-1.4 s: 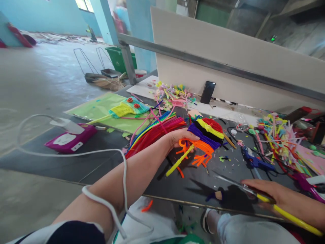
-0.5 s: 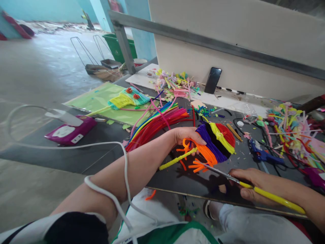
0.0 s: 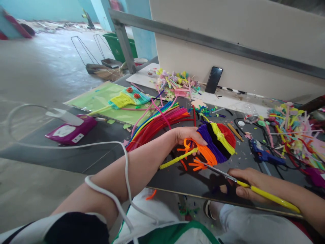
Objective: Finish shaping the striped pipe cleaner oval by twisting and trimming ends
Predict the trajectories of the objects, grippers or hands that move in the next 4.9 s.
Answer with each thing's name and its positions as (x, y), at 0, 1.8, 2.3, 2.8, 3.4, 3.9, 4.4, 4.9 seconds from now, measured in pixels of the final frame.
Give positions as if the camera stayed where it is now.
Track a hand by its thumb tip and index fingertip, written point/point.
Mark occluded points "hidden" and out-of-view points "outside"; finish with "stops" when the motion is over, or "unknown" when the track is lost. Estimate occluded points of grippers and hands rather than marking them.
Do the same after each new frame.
striped pipe cleaner oval with yellow stem: (213, 143) (202, 111) (199, 108) (193, 94) (183, 88) (181, 89) (185, 95) (187, 99)
scissors with yellow and red handles: (245, 185) hidden (251, 189) (239, 177) (220, 161) (213, 156) (212, 155) (208, 158)
left hand: (205, 145)/(207, 148) (201, 113)/(208, 118) (200, 113)/(204, 113) (203, 115)/(201, 103) (205, 108)/(198, 96) (206, 108)/(199, 94) (207, 113)/(200, 100) (207, 115)/(200, 104)

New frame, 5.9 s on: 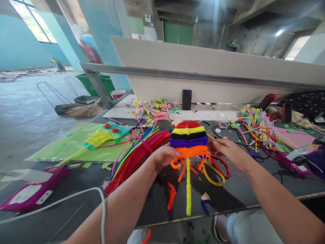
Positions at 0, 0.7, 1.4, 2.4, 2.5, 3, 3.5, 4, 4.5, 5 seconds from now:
striped pipe cleaner oval with yellow stem: (188, 141) (199, 148) (196, 148) (194, 146) stops
left hand: (178, 156)/(188, 148) (182, 139)/(193, 147) (193, 161)/(197, 155) (193, 158)/(196, 153) (192, 158)/(196, 153) (192, 158)/(196, 153) (194, 156)/(196, 150) (197, 158)/(198, 152) stops
right hand: (213, 142)/(209, 147) (212, 157)/(212, 159) (210, 157)/(210, 161) (210, 160)/(210, 162) (209, 160)/(210, 163) (207, 161)/(208, 161) (207, 158)/(206, 157) (207, 159)/(207, 160) stops

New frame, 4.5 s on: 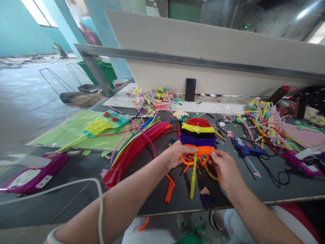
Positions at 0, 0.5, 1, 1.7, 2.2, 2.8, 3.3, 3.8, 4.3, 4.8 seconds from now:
striped pipe cleaner oval with yellow stem: (198, 138) (197, 138) (198, 138) (197, 138) (197, 141) (199, 141) (193, 142) (195, 147) (204, 148) (194, 148)
left hand: (199, 152)/(200, 145) (199, 152)/(200, 147) (199, 153)/(202, 147) (199, 152)/(201, 148) (194, 142)/(193, 141) (204, 153)/(200, 157) (205, 151)/(205, 157) (192, 137)/(193, 136) (200, 182)/(207, 183) (207, 169)/(199, 165)

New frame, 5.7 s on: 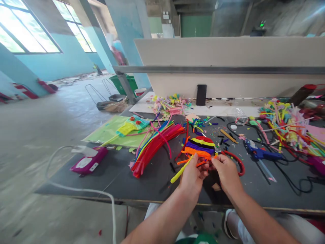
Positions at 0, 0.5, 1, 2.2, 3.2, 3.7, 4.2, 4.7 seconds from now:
striped pipe cleaner oval with yellow stem: (200, 148) (197, 148) (198, 149) (202, 147) (201, 147) (204, 148) (203, 148) (215, 137)
left hand: (198, 154)/(203, 156) (204, 154)/(206, 158) (204, 156)/(205, 161) (201, 158)/(203, 161) (202, 157)/(203, 161) (203, 156)/(205, 161) (211, 159)/(215, 163) (194, 144)/(199, 145)
right hand: (212, 159)/(212, 163) (210, 159)/(210, 161) (210, 161)/(210, 163) (210, 163)/(210, 166) (212, 161)/(211, 165) (214, 164)/(210, 165) (213, 153)/(214, 157) (230, 147)/(233, 148)

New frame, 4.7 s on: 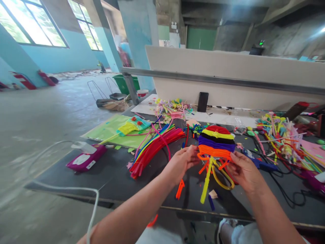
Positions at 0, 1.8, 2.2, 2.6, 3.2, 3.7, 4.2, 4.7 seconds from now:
striped pipe cleaner oval with yellow stem: (216, 144) (198, 157) (198, 152) (200, 147) (201, 147) (201, 146) (202, 145) (198, 145)
long orange pipe cleaner: hidden hidden hidden (167, 136) (170, 129) (171, 119) (171, 81) (177, 106)
bundle of colorful pipe cleaners: (152, 146) (152, 146) (152, 146) (153, 148) (160, 142) (164, 138) (168, 130) (169, 136)
left hand: (195, 149)/(199, 151) (198, 148)/(200, 152) (199, 150)/(199, 153) (199, 149)/(199, 152) (200, 149)/(199, 153) (199, 149)/(198, 152) (199, 149)/(198, 150) (192, 143)/(191, 145)
right hand: (230, 155)/(232, 156) (173, 134)/(172, 135) (183, 134)/(181, 132) (178, 128)/(177, 127) (180, 110)/(180, 104) (179, 94)/(176, 90) (189, 52)/(188, 49) (199, 71)/(200, 65)

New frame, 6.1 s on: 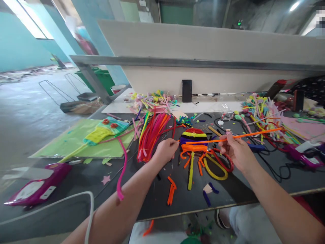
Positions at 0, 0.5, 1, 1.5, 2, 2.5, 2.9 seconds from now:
long orange pipe cleaner: (231, 138) (244, 138) (240, 144) (246, 142) (244, 143) (239, 145) (246, 149)
left hand: (180, 142)/(179, 147) (191, 146)/(187, 150) (191, 147)/(188, 148) (193, 150)/(193, 148) (194, 150)/(193, 148) (194, 152)/(193, 148) (193, 153)/(193, 148)
right hand: (228, 135)/(221, 139) (243, 134)/(237, 141) (241, 137)/(236, 145) (245, 137)/(240, 144) (244, 139)/(238, 145) (236, 142)/(231, 149) (219, 150)/(216, 151)

